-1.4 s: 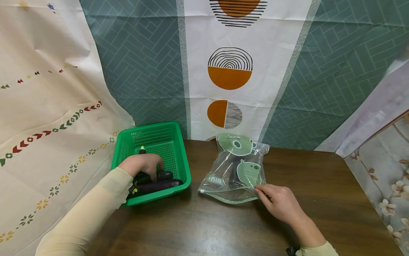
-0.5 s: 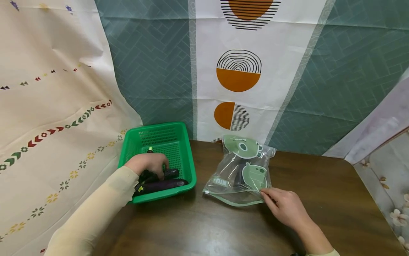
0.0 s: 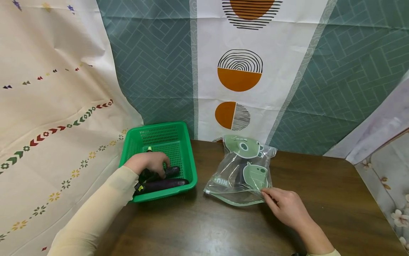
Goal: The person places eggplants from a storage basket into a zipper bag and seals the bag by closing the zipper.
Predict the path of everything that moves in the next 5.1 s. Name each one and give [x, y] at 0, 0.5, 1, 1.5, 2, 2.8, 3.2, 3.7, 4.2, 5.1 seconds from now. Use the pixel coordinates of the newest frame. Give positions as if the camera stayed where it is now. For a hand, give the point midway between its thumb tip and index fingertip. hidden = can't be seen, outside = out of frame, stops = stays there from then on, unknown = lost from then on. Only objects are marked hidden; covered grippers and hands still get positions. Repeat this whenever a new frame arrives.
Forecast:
dark eggplant with green stem: [164, 174] [166, 171] [167, 167] [168, 162] [169, 153] [170, 141] [171, 137] [175, 139] [179, 139] [193, 149]
left hand: [166, 173] [168, 170] [168, 165] [170, 157] [169, 146] [166, 133] [168, 130] [173, 131] [177, 131] [191, 142]

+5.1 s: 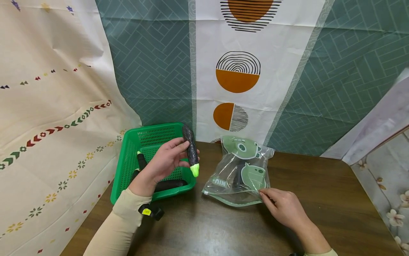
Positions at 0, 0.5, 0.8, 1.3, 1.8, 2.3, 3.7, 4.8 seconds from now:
dark eggplant with green stem: [191, 149] [201, 158] [206, 164] [216, 173] [224, 185] [230, 192] [230, 208] [234, 210]
left hand: [189, 142] [199, 150] [205, 155] [216, 166] [226, 177] [232, 185] [234, 204] [239, 206]

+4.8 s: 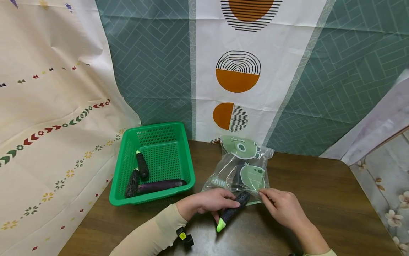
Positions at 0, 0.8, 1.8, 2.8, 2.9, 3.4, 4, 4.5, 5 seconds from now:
dark eggplant with green stem: [233, 210] [236, 207] [236, 203] [237, 201] [237, 200] [239, 197] [240, 194] [241, 191] [242, 189]
left hand: [238, 206] [239, 208] [236, 214] [237, 212] [237, 213] [236, 216] [236, 213] [236, 217] [236, 217]

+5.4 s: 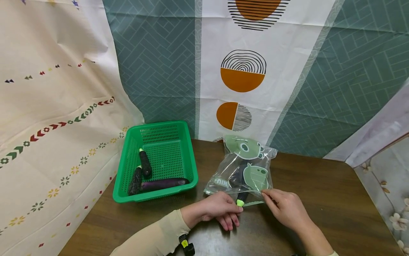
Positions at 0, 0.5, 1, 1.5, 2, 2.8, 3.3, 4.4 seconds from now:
dark eggplant with green stem: [245, 187] [245, 184] [245, 182] [247, 180] [247, 177] stops
left hand: [239, 216] [239, 212] [240, 210] [242, 209] [243, 206] [243, 206] [241, 207] [219, 170]

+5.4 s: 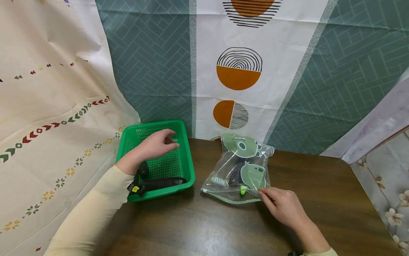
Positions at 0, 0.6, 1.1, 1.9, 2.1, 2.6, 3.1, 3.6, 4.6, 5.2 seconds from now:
dark eggplant with green stem: [142, 164] [142, 164] [142, 164] [142, 164] [142, 164] [143, 162] [147, 162] [155, 157] [164, 151] [170, 147]
left hand: [176, 140] [171, 148] [159, 151] unknown

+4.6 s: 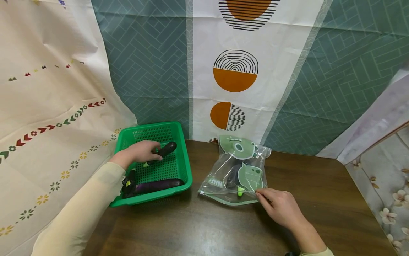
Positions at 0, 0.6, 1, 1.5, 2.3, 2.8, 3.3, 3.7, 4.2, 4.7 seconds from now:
dark eggplant with green stem: [161, 153] [168, 149] [172, 147] [174, 140] [182, 137] [189, 140] [197, 147] [203, 153] [212, 163] [220, 172]
left hand: [160, 156] [167, 151] [170, 148] [173, 142] [182, 140] [189, 142] [197, 147] [204, 154] [213, 165] [220, 174]

